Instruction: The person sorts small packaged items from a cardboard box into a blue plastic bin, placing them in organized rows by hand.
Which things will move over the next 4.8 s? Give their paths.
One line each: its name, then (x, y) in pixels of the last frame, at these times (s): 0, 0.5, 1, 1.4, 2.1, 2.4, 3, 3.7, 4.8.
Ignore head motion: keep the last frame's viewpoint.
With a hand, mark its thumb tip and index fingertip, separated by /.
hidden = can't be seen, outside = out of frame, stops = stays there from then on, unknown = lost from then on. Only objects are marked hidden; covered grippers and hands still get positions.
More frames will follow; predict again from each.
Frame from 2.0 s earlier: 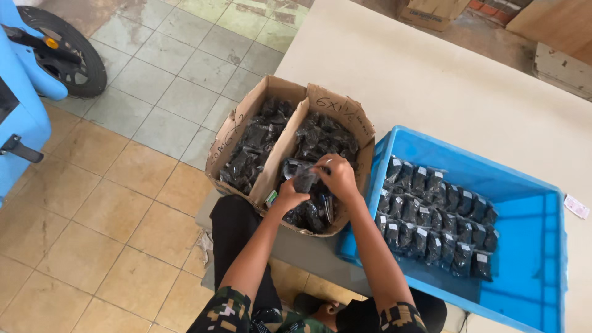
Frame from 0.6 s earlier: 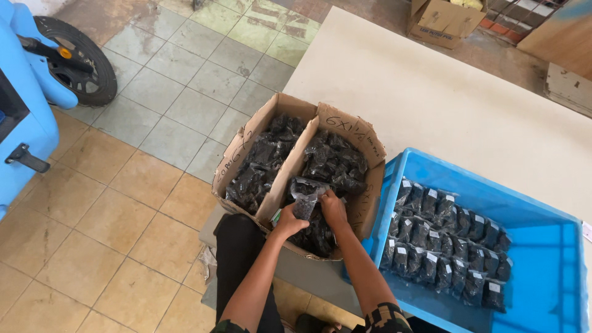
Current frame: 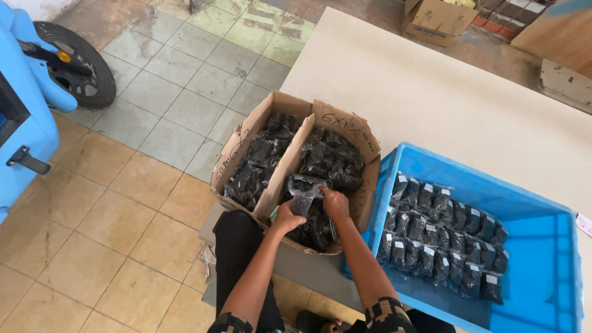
clear bag of black screws: (301, 203) (300, 206) (300, 205) (310, 205) (320, 218) (321, 217) (324, 219) (324, 229) (324, 226)
small white paper label: hidden hidden hidden (332, 205) (337, 218) (349, 218) (348, 215) (330, 222) (325, 222)
left hand: (306, 223)/(303, 208) (304, 225)/(303, 211) (305, 224)/(305, 210) (327, 230)/(328, 215) (330, 244)/(330, 233) (332, 241)/(335, 230) (329, 239)/(328, 227) (323, 242)/(327, 217) (326, 242)/(328, 227)
right hand: (326, 197)/(320, 190) (321, 201)/(320, 193) (328, 195)/(326, 189) (338, 207)/(334, 205) (337, 221)/(340, 217) (349, 221)/(357, 209) (353, 219)/(355, 212) (337, 225)/(340, 222) (328, 228)/(333, 223)

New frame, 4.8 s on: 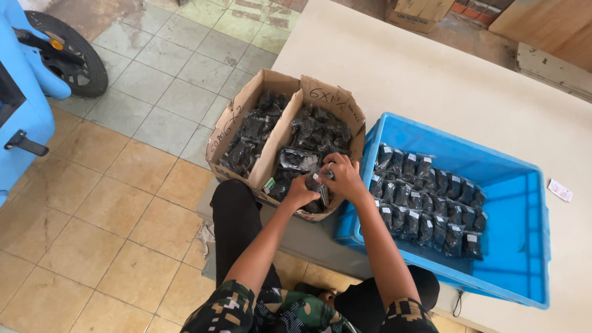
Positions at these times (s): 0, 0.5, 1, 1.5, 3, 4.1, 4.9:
left hand: (317, 199)/(319, 187) (314, 198)/(316, 188) (316, 196)/(316, 186) (311, 194)/(313, 184) (311, 161)/(309, 164) stops
right hand: (318, 181)/(323, 178) (316, 183)/(320, 181) (315, 183)/(318, 180) (318, 180)/(320, 173) (324, 167)/(323, 168) (318, 167)/(316, 164) (328, 154)/(325, 157)

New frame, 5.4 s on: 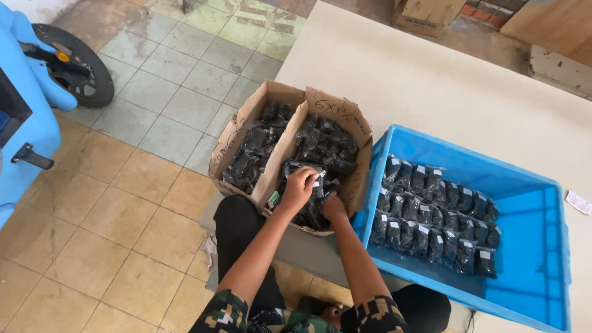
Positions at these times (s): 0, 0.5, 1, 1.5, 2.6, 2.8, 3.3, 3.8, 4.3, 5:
clear bag of black screws: (316, 186) (318, 184) (318, 191) (318, 194) (298, 210) (298, 207) (299, 208) (304, 199) (319, 186) (318, 170)
small white paper label: (316, 184) (317, 186) (318, 188) (319, 191) (297, 211) (298, 212) (298, 212) hidden hidden (317, 174)
small blue stapler: (332, 192) (334, 173) (330, 176) (329, 176) (326, 194) (324, 195) (325, 193) (331, 192) (333, 185) (347, 186)
left hand: (317, 173)/(319, 176) (318, 171)/(321, 173) (322, 179)/(325, 179) (320, 179)/(324, 180) (290, 207)/(287, 207) (294, 212)/(287, 210) (287, 208)/(284, 210) (305, 191)/(304, 195) (322, 173)/(313, 178) (326, 184)/(321, 165)
right hand: (320, 201)/(333, 194) (331, 180)/(332, 159) (326, 188)/(327, 168) (326, 187)/(329, 171) (322, 196)/(327, 185) (321, 202)/(325, 184) (320, 200)/(325, 183) (319, 198)/(327, 188) (310, 198)/(320, 181) (321, 190)/(335, 187)

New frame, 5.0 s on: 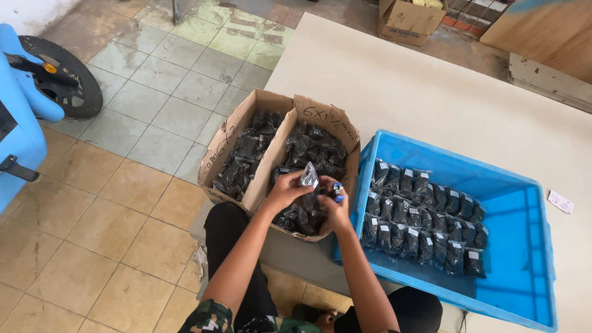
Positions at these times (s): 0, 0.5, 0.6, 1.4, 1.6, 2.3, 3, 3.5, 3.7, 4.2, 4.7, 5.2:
clear bag of black screws: (309, 178) (311, 194) (313, 193) (314, 188) (313, 193) (313, 196) (317, 196) (312, 199) (312, 202) (309, 204) (312, 209) (311, 209)
small white paper label: (308, 181) (311, 201) (314, 198) hidden hidden (314, 196) (313, 197) (311, 197) (310, 200) (306, 202) (311, 206) (311, 207)
small blue stapler: (338, 192) (347, 183) (348, 184) (345, 191) (341, 192) (349, 186) (348, 188) (344, 194) (343, 196) (342, 196) (350, 193) (343, 200)
left hand: (317, 191)/(312, 172) (309, 201)/(311, 181) (316, 199)/(315, 183) (316, 179)/(316, 179) (314, 179)/(311, 182) (318, 183)/(317, 182) (319, 184)/(321, 183) (318, 185)/(320, 184) (319, 187)/(321, 185) (316, 191)/(315, 188) stops
right hand: (312, 197)/(326, 194) (317, 183)/(336, 183) (319, 180)/(338, 185) (322, 181)/(335, 189) (317, 183)/(331, 191) (326, 178)/(339, 187) (324, 182)/(339, 188) (316, 192)/(334, 193) (315, 196)/(335, 193) (314, 197)/(332, 194) (326, 191)/(335, 190) (329, 201)/(336, 195)

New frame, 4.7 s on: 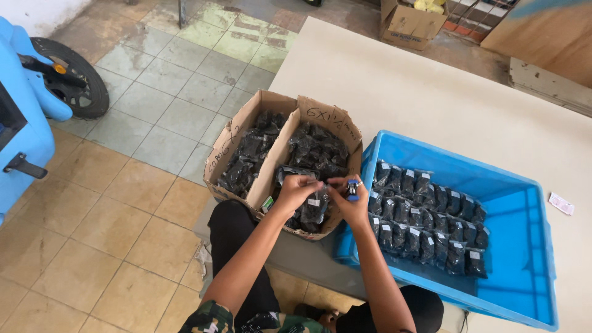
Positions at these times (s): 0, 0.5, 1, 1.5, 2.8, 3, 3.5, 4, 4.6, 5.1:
clear bag of black screws: (314, 205) (314, 205) (321, 207) (326, 205) (323, 188) (317, 179) (315, 185) (317, 189) (322, 191) (328, 192)
small white paper label: (314, 203) (313, 203) hidden hidden (327, 189) (322, 186) (311, 180) (314, 186) (321, 193) hidden
small blue stapler: (352, 190) (345, 196) (357, 189) (353, 198) (344, 165) (334, 163) (330, 171) (344, 174) (344, 176) (349, 172)
left hand: (323, 184)/(321, 184) (320, 186)/(321, 188) (327, 193)/(331, 190) (326, 189)/(329, 191) (322, 169)/(325, 168) (320, 163)/(324, 163) (322, 170)/(324, 170) (323, 176)/(327, 174) (322, 176)/(324, 169) (325, 178)/(328, 173)
right hand: (328, 187)/(338, 186) (331, 197)/(338, 191) (333, 190)/(345, 188) (327, 195)/(343, 195) (328, 164)/(340, 161) (325, 172)/(335, 155) (323, 181)/(327, 157) (323, 184)/(331, 161) (332, 180)/(342, 161) (332, 176)/(345, 161)

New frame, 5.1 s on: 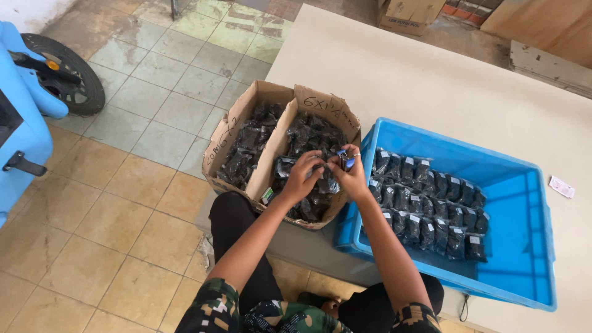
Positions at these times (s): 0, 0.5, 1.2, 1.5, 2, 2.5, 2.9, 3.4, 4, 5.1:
clear bag of black screws: (326, 180) (321, 181) (313, 179) (312, 181) (315, 182) (314, 169) (314, 174) (319, 185) (316, 185) (320, 190)
small blue stapler: (346, 160) (347, 164) (332, 170) (329, 172) (323, 172) (343, 163) (330, 171) (342, 166) (335, 177) (340, 181)
left hand: (322, 166)/(325, 161) (324, 173)/(325, 167) (316, 171)/(319, 166) (316, 174)/(322, 169) (319, 177)/(322, 171) (317, 177)/(318, 154) (321, 178)/(322, 161) (329, 176)/(327, 172) (323, 167)/(318, 171) (323, 173)/(323, 180)
right hand: (329, 164)/(342, 148) (331, 172)/(347, 150) (326, 180)/(329, 153) (324, 182)/(326, 159) (325, 177)/(327, 165) (328, 173)/(345, 143) (320, 175)/(331, 142) (326, 170)/(339, 142) (321, 178)/(325, 172) (324, 179)/(325, 174)

